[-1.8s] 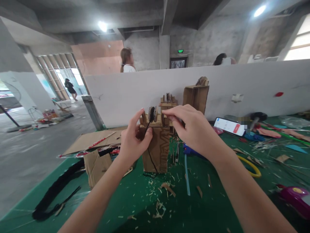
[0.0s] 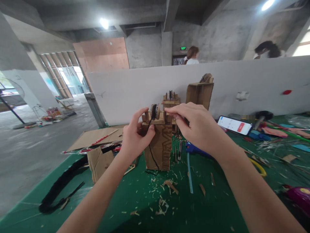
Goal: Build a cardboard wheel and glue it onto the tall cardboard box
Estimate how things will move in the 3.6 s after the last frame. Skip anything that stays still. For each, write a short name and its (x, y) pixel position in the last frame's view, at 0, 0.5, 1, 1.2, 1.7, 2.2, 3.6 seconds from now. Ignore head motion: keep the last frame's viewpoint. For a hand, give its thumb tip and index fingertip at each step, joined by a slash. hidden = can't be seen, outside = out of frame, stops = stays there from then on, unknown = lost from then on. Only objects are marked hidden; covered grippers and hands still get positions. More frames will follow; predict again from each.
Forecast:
printed cardboard box with wheel and black string: (158, 142) (159, 142) (157, 139) (157, 135) (157, 132) (151, 129) (145, 123)
left hand: (152, 127)/(147, 110) (147, 126)/(133, 106) (148, 136)/(149, 138) (149, 133)/(150, 134) (150, 132)/(151, 132) (144, 125)/(143, 128) (140, 122)/(140, 118)
right hand: (178, 117)/(164, 113) (179, 115)/(166, 110) (178, 115)/(165, 106) (185, 111)/(168, 101) (176, 117)/(167, 107) (173, 120)/(165, 108) (163, 146)/(162, 138)

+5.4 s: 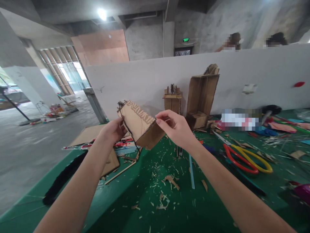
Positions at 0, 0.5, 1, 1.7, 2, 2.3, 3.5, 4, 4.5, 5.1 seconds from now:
printed cardboard box with wheel and black string: (139, 124) (140, 124) (135, 120) (134, 121) (127, 116) (131, 118) (133, 120) (134, 112) (155, 123) (151, 116)
right hand: (158, 120)/(156, 119) (162, 122)/(160, 125) (165, 125)/(162, 129) (158, 137)/(161, 142) (163, 131)/(163, 135) (158, 137)/(158, 129) (162, 125)/(158, 126) (177, 146)/(177, 146) (170, 143)/(168, 141) (170, 149)/(172, 149)

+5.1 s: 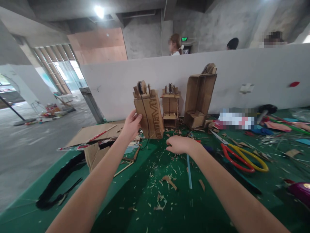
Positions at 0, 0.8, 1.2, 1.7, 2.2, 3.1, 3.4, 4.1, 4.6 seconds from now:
printed cardboard box with wheel and black string: (148, 115) (154, 119) stops
flat notched cardboard piece: (96, 157) (96, 157) (96, 157) (95, 159) (119, 148) (156, 150) (157, 149) (157, 150) (163, 149)
left hand: (145, 115)/(143, 110) (149, 121)/(147, 112) (112, 144)/(101, 137) (96, 153)/(82, 146) (116, 151)/(119, 145) (152, 158)/(152, 148) (151, 154)/(152, 147) (152, 155)/(153, 147) (151, 148)/(153, 135)
right hand: (168, 149)/(169, 149) (167, 148)/(168, 148) (173, 144)/(175, 145) (174, 169)/(173, 175) (166, 169)/(163, 154) (171, 155)/(169, 153) (172, 156)/(170, 154) (171, 156)/(170, 154) (169, 148)/(171, 143)

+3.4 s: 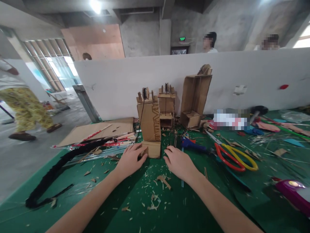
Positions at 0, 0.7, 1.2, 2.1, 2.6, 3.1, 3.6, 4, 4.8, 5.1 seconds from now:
flat notched cardboard piece: (151, 150) (151, 150) (156, 149) (105, 189) (151, 139) (141, 126) (137, 124) (127, 118) (123, 123) (126, 125)
red and yellow scissors: (229, 152) (229, 152) (229, 152) (229, 152) (229, 152) (227, 153) (230, 147) (206, 142) (165, 158) (166, 159)
left hand: (145, 154)/(147, 147) (146, 155)/(148, 147) (145, 148)/(147, 135) (110, 157)/(116, 151) (151, 151)/(151, 142) (140, 137)/(140, 131) (136, 136)/(136, 128) (128, 130)/(127, 124) (124, 129)/(123, 124) (127, 132)/(126, 125)
right hand: (166, 156)/(164, 154) (165, 156)/(164, 154) (163, 149)/(165, 143) (141, 196)/(142, 196) (157, 147)/(154, 146) (237, 160)/(242, 164) (232, 151)/(238, 150) (198, 139)/(198, 150) (160, 165)/(164, 163) (160, 164)/(168, 166)

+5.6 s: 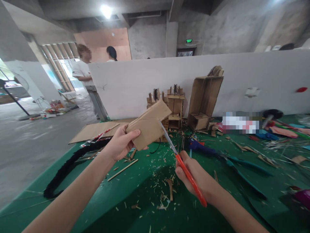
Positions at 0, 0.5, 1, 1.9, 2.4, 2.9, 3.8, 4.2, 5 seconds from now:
flat notched cardboard piece: (148, 125) (153, 128) (153, 130) (152, 139) (153, 139) (117, 111) (145, 122) (144, 122) (146, 124)
left hand: (143, 132)/(142, 126) (147, 135)/(145, 128) (146, 135)/(145, 130) (148, 137)/(147, 141) (150, 139)/(148, 142) (122, 116)/(117, 110) (147, 131)/(145, 124) (147, 129)/(145, 124) (149, 131)/(147, 125)
right hand: (173, 166)/(180, 168) (177, 162)/(184, 165) (177, 161)/(183, 163) (176, 167)/(179, 160) (177, 166)/(181, 160) (178, 169)/(182, 161) (176, 171)/(180, 159) (177, 172)/(178, 159) (175, 169)/(181, 161)

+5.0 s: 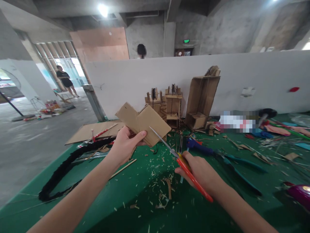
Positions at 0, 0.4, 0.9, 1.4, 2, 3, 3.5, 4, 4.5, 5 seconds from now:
flat notched cardboard piece: (144, 123) (148, 127) (148, 128) (151, 131) (153, 132) (154, 134) (154, 134) (154, 135) (152, 134) (150, 136)
red and yellow scissors: (180, 160) (181, 161) (180, 162) (181, 162) (181, 162) (181, 162) (182, 164) (181, 164) (181, 163) (176, 166)
left hand: (147, 131)/(145, 125) (150, 135)/(147, 129) (150, 135)/(147, 129) (153, 137)/(150, 132) (156, 140)/(154, 135) (158, 142)/(154, 136) (159, 143)/(156, 138) (158, 143)/(155, 138) (152, 139)/(152, 133) (144, 129)/(145, 128)
right hand: (173, 168)/(179, 160) (174, 171)/(179, 162) (174, 171)/(179, 161) (174, 168)/(179, 160) (174, 173)/(178, 162) (175, 173)/(177, 164) (176, 173)/(179, 168) (173, 169)/(178, 167) (173, 167)/(179, 167) (170, 177)/(179, 170)

